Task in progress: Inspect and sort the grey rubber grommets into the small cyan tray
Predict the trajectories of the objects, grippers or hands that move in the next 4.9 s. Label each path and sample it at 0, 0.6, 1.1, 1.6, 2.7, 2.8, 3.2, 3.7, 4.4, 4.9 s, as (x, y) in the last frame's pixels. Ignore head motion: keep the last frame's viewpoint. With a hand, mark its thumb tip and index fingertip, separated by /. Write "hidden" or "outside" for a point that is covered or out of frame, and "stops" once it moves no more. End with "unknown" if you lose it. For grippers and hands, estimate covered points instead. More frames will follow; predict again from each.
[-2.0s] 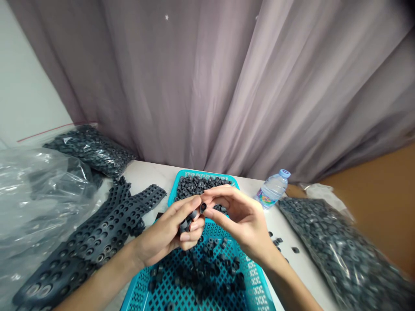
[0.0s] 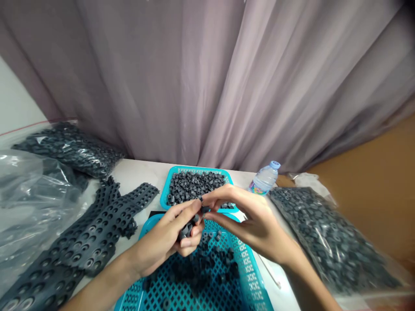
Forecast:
handful of grey rubber grommets: (187, 230) (183, 238) (182, 237) (181, 233) (185, 222) (183, 218) (185, 216) (184, 215) (184, 220) (183, 220)
grey rubber grommet: (205, 210) (202, 217) (204, 213) (203, 215) (249, 199) (266, 206) (276, 234) (273, 233) (268, 231) (268, 231)
left hand: (201, 201)/(199, 222) (203, 209)/(203, 230) (200, 205)/(198, 228) (201, 212)/(202, 226) (200, 200)/(193, 216) (197, 198)/(193, 212) (197, 199)/(195, 209) (193, 196)/(193, 208) (196, 194)/(198, 209) (193, 191)/(195, 210)
right hand: (210, 217)/(203, 201) (209, 225)/(203, 195) (207, 224)/(206, 209) (207, 222)/(202, 206) (250, 203)/(248, 201) (267, 209)/(263, 210) (279, 234)/(277, 236) (259, 217)/(251, 212) (194, 216)/(192, 209) (194, 220)/(190, 212)

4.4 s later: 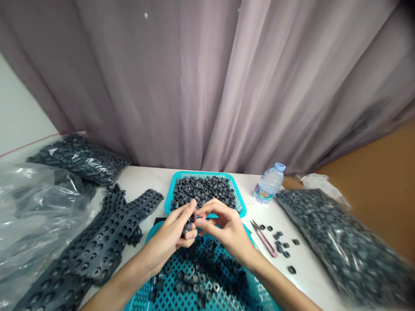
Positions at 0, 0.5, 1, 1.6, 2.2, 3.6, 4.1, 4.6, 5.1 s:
handful of grey rubber grommets: (188, 226) (187, 227) (186, 234) (188, 235) (187, 235) (189, 233) (192, 237) stops
grey rubber grommet: (193, 219) (194, 220) (197, 221) (198, 223) (203, 215) hidden hidden hidden hidden
left hand: (199, 200)/(202, 215) (195, 197)/(199, 217) (202, 202)/(202, 219) (203, 206)/(199, 223) (206, 207)/(201, 228) (204, 207)/(199, 227) (205, 209)/(206, 217) (206, 208)/(205, 224) (208, 212)/(204, 230)
right hand: (197, 223)/(196, 215) (198, 227)/(194, 219) (201, 225)/(197, 216) (202, 232)/(205, 220) (206, 217)/(204, 219) (205, 241)/(210, 240) (200, 240)/(203, 239) (212, 213)/(211, 215) (211, 217)/(208, 221)

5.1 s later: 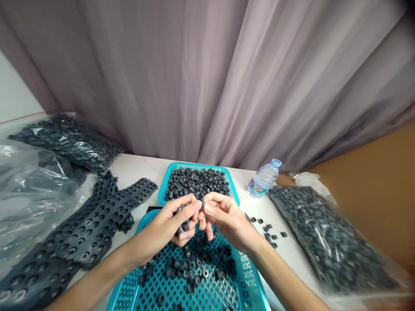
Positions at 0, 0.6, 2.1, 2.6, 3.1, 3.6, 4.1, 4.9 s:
handful of grey rubber grommets: (184, 225) (183, 215) (187, 224) (189, 225) (189, 226) (190, 228) (189, 227) (190, 231)
grey rubber grommet: (202, 205) (203, 202) (207, 214) (209, 214) stops
left hand: (203, 201)/(198, 219) (203, 203)/(195, 219) (206, 216)/(197, 234) (212, 218)/(199, 238) (207, 218)/(197, 236) (212, 220)/(198, 241) (207, 220)/(196, 239) (212, 216)/(202, 235)
right hand: (205, 206)/(203, 210) (211, 200)/(206, 200) (213, 215)/(205, 215) (214, 215)/(210, 224) (217, 217)/(215, 224) (216, 222)/(215, 232) (226, 211)/(227, 220) (220, 257)/(210, 208)

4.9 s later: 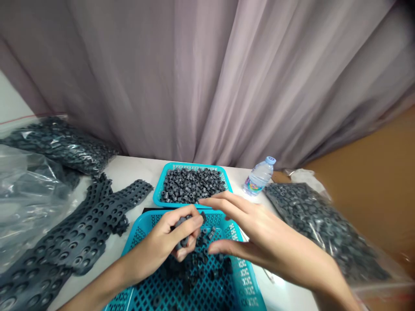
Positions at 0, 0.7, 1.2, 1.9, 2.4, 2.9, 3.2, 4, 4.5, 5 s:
handful of grey rubber grommets: (182, 232) (184, 240) (182, 248) (180, 249) (179, 244) (178, 220) (182, 234) (182, 230) (180, 227) (178, 225)
grey rubber grommet: (202, 217) (206, 225) (204, 222) (200, 226) (200, 222) hidden hidden hidden hidden hidden
left hand: (204, 216)/(195, 235) (203, 219)/(196, 245) (199, 217)/(194, 248) (195, 214)/(192, 253) (195, 209)/(192, 241) (188, 196)/(188, 214) (196, 205)/(194, 228) (195, 210)/(195, 222) (193, 209)/(195, 217) (192, 209)/(191, 218)
right hand: (210, 256)/(201, 207) (211, 232)/(205, 228) (208, 230)/(200, 214) (205, 230)/(201, 224) (207, 225)/(205, 224) (197, 232)/(207, 235) (186, 236)/(186, 225) (196, 223)/(197, 226) (196, 217)/(200, 217) (198, 206)/(202, 208)

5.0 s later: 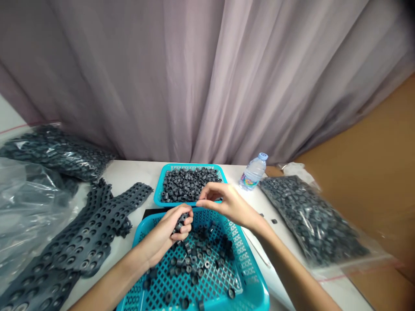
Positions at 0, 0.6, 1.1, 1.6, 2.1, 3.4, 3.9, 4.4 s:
handful of grey rubber grommets: (181, 222) (178, 220) (170, 211) (172, 213) (172, 213) (173, 212) (173, 212) (178, 216)
grey rubber grommet: hidden hidden (191, 213) (193, 207) (194, 208) (197, 199) (203, 203) hidden
left hand: (193, 206)/(192, 214) (189, 202)/(181, 214) (185, 196)/(179, 208) (185, 196)/(180, 208) (186, 197)/(180, 209) (184, 196)/(180, 208) (185, 196)/(181, 208) (190, 199)/(186, 214)
right hand: (198, 203)/(202, 205) (192, 214)/(195, 214) (188, 218)/(188, 213) (192, 211)/(188, 205) (192, 214)/(190, 205) (200, 201)/(195, 195) (203, 198)/(193, 198) (192, 212)/(192, 219)

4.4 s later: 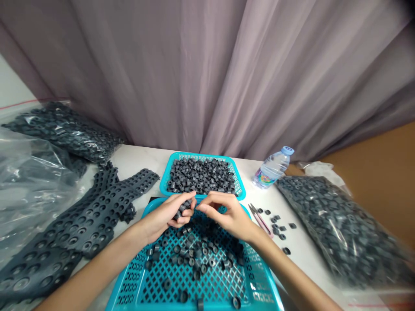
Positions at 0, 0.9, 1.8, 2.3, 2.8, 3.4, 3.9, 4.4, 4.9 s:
handful of grey rubber grommets: (184, 208) (189, 216) (187, 207) (187, 206) (185, 204) (184, 202) (183, 203) (184, 203) (190, 213)
grey rubber grommet: hidden (194, 216) (206, 200) (206, 200) (205, 196) (208, 195) (206, 202) hidden hidden
left hand: (198, 192)/(193, 207) (203, 199)/(199, 214) (200, 189)/(195, 207) (199, 188)/(195, 206) (197, 186)/(193, 203) (196, 185)/(193, 201) (196, 185)/(193, 201) (195, 184)/(192, 201) (204, 193)/(200, 211)
right hand: (200, 207)/(200, 214) (196, 221)/(198, 218) (202, 208)/(202, 197) (203, 207)/(203, 197) (205, 203)/(204, 194) (210, 202)/(209, 192) (208, 207)/(205, 196) (204, 207)/(195, 212) (197, 213)/(199, 210)

